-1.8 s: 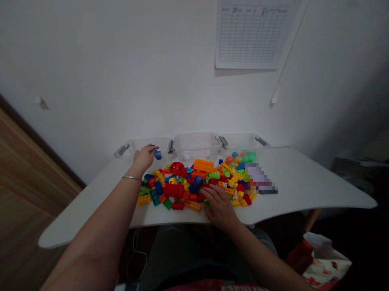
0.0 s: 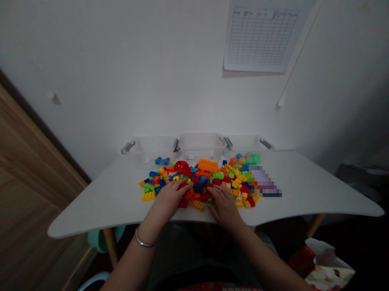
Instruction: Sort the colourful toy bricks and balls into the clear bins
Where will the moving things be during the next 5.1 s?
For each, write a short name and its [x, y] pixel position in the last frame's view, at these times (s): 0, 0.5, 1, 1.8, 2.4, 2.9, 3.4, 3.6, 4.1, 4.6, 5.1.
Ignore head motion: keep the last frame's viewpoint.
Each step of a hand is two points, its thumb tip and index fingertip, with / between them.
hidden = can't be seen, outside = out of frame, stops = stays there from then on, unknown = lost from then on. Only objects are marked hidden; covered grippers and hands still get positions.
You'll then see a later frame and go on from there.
long red toy brick: [183, 186] [181, 181] [175, 176] [158, 138] [169, 154] stops
long orange toy brick: [190, 193] [190, 193] [190, 193] [190, 193] [190, 193] [190, 193] [190, 193] [190, 193] [190, 193] [189, 191] [185, 185]
left hand: [180, 195]/[191, 184] [182, 189]/[190, 180] [178, 178]/[180, 168] [154, 144]/[151, 141] [163, 150]/[161, 154] [165, 152]/[159, 143] [181, 179]/[184, 170] [183, 191]/[189, 183] [178, 192]/[187, 184] [180, 190]/[186, 186] [181, 188]/[181, 183]

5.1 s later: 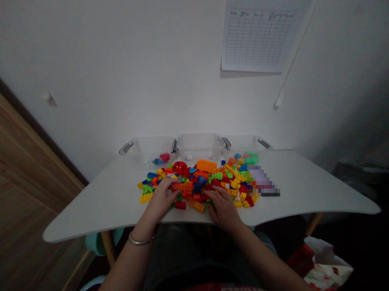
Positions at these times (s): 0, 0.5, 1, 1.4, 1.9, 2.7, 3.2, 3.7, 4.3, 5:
long orange toy brick: [183, 187] [163, 161] [156, 149] [159, 154] [166, 161] stops
dark blue toy brick: [199, 184] [199, 184] [199, 184] [199, 184] [199, 184] [199, 184] [199, 183] [198, 182] [185, 179] [152, 146]
left hand: [179, 190]/[180, 184] [156, 161]/[159, 168] [151, 150]/[148, 153] [154, 152]/[153, 153] [152, 154]/[155, 151] [193, 192]/[198, 184] [194, 195]/[202, 188] [191, 190]/[197, 182] [188, 182]/[187, 179] [156, 148]/[150, 144]

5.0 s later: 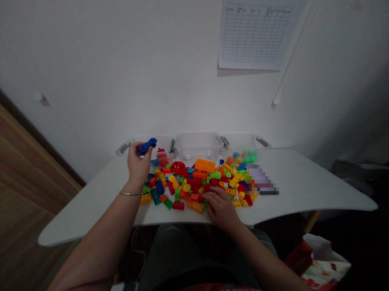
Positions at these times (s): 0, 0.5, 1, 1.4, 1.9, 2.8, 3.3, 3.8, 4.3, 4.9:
dark blue toy brick: [147, 146] [157, 151] [162, 157] stops
long red toy brick: [195, 183] [195, 183] [195, 183] [195, 183] [195, 183] [198, 184] [196, 183] [181, 169] [154, 149] [156, 151]
left hand: [152, 149]/[146, 145] [155, 154]/[154, 145] [160, 158]/[159, 149] [159, 156]/[155, 145] [188, 190]/[193, 180] [197, 185]/[200, 182] [195, 183]/[200, 178] [179, 172]/[178, 163] [147, 151]/[145, 152] [154, 149]/[154, 149]

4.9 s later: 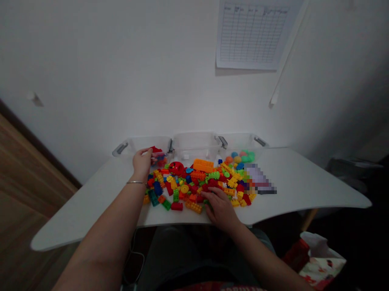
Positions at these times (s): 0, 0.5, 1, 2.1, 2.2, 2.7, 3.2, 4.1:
long red toy brick: [154, 151] [155, 164] [152, 166] stops
curved red toy brick: [213, 184] [213, 184] [213, 184] [213, 184] [213, 184] [210, 185] [199, 173] [152, 147]
left hand: [152, 150]/[152, 150] [152, 152]/[154, 153] [195, 176]/[198, 169] [204, 190]/[207, 185] [204, 190]/[207, 184] [201, 188]/[205, 184] [193, 181]/[190, 164] [151, 151]/[151, 151]
right hand: [208, 204]/[201, 193] [208, 205]/[201, 194] [210, 204]/[204, 194] [206, 203]/[203, 204] stops

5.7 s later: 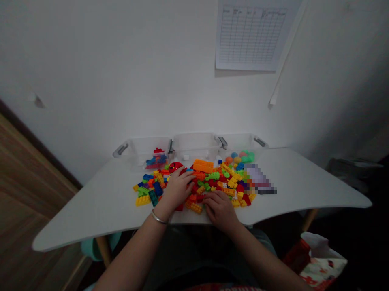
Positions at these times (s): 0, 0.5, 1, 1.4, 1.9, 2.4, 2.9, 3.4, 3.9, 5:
orange toy brick: [199, 175] [199, 175] [199, 180] [197, 182] [167, 163] [147, 148] [155, 161] stops
round red ladybug toy: [176, 167] [176, 167] [176, 167] [176, 167] [176, 167] [176, 167] [176, 167] [176, 167] [178, 169] [204, 184]
left hand: [192, 182]/[196, 177] [193, 182]/[200, 175] [194, 182]/[198, 180] [196, 186]/[199, 181] [172, 166]/[169, 163] [149, 152]/[147, 150] [151, 155]/[151, 151] [174, 166]/[174, 157] [180, 173]/[176, 161] [201, 192]/[209, 182]
right hand: [207, 204]/[202, 205] [207, 204]/[202, 205] [207, 204]/[202, 205] [207, 204]/[202, 205] [207, 204]/[202, 205] [207, 204]/[202, 205] [206, 204]/[202, 205] [206, 204]/[202, 205] [207, 204]/[202, 205] [201, 191]/[202, 173]

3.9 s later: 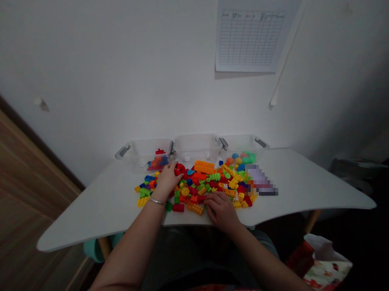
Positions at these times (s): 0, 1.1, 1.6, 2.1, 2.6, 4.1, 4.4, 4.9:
round red ladybug toy: [179, 170] [206, 185] [233, 153] [239, 136] [231, 155] [227, 155] [227, 155] hidden
large orange toy block: [204, 167] [204, 167] [204, 167] [204, 167] [204, 167] [204, 167] [204, 167] [211, 148]
left hand: [182, 174]/[177, 162] [202, 193]/[210, 183] [178, 195]/[179, 183] [182, 193]/[182, 184] stops
right hand: [208, 205]/[203, 206] [202, 192]/[204, 174] [226, 154]/[235, 145] [233, 138]/[239, 130] [229, 146]/[231, 150] [212, 172]/[211, 167] [211, 173]/[209, 170] [219, 155]/[217, 151]

